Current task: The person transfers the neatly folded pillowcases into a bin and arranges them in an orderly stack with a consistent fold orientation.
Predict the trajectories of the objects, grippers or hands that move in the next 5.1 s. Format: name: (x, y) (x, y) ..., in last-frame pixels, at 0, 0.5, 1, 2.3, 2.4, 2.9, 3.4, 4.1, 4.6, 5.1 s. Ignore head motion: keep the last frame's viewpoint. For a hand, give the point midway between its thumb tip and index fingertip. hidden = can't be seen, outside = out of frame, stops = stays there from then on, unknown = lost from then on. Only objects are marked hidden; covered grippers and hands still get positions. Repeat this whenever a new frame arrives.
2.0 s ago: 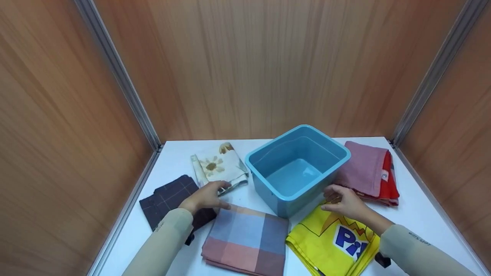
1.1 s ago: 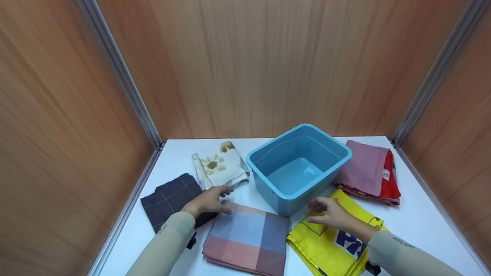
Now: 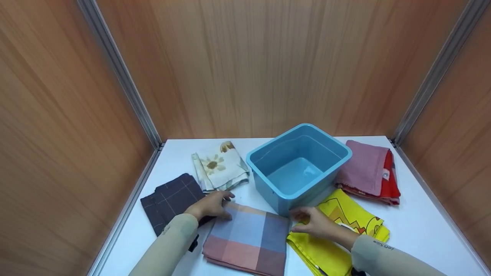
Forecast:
pink and blue plaid pillowcase: (248, 238) (248, 238) (247, 240) (239, 240) (239, 240) (239, 239) (238, 238) (240, 234) (241, 226) (244, 214)
left hand: (230, 207) (231, 208) (228, 210) (219, 209) (220, 209) (220, 206) (220, 208) (213, 206) (216, 195) (215, 186)
right hand: (287, 221) (282, 222) (280, 224) (267, 227) (266, 229) (266, 238) (268, 240) (266, 229) (266, 222) (269, 215)

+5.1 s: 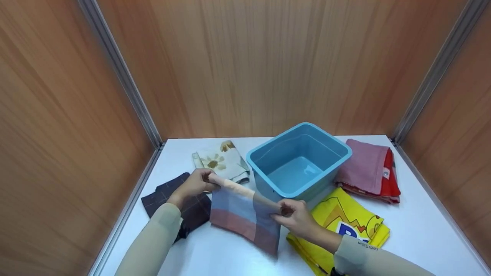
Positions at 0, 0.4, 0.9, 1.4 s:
pink and blue plaid pillowcase: (245, 213) (248, 204) (254, 195) (263, 184)
left hand: (215, 185) (219, 174) (223, 164) (228, 156)
right hand: (269, 214) (274, 202) (283, 189) (294, 172)

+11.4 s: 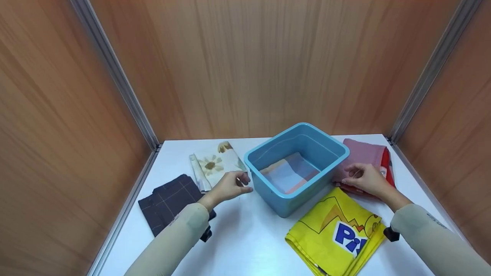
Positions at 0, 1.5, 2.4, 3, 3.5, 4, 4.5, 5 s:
yellow Pikachu pillowcase: (335, 234) (335, 234) (333, 234) (333, 235) (334, 235) (334, 235) (331, 237) (322, 239)
left hand: (248, 186) (270, 221) (284, 230) (295, 234) (301, 236) (304, 234) (302, 233) (288, 229)
right hand: (340, 176) (327, 198) (322, 201) (321, 201) (321, 202) (321, 202) (321, 203) (326, 211)

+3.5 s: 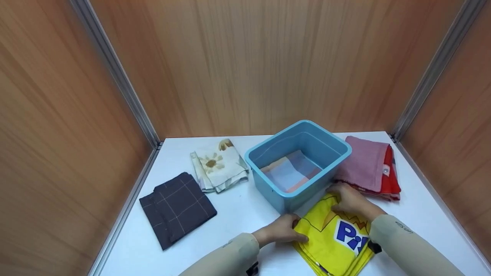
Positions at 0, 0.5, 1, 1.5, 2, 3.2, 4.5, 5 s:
yellow Pikachu pillowcase: (335, 234) (336, 234) (332, 236) (324, 238) (317, 237) (307, 225) (306, 205) (305, 198)
left hand: (302, 235) (305, 233) (303, 231) (289, 228) (278, 227) (264, 221) (272, 208) (271, 192)
right hand: (322, 200) (322, 200) (323, 201) (327, 209) (330, 210) (330, 194) (317, 173) (319, 163)

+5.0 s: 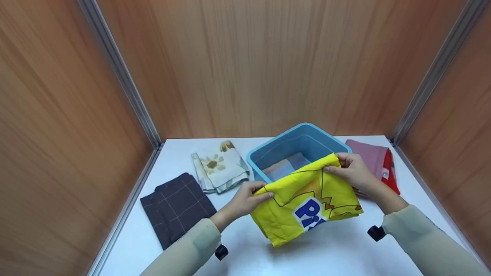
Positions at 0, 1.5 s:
yellow Pikachu pillowcase: (306, 199) (294, 167)
left hand: (272, 193) (274, 141)

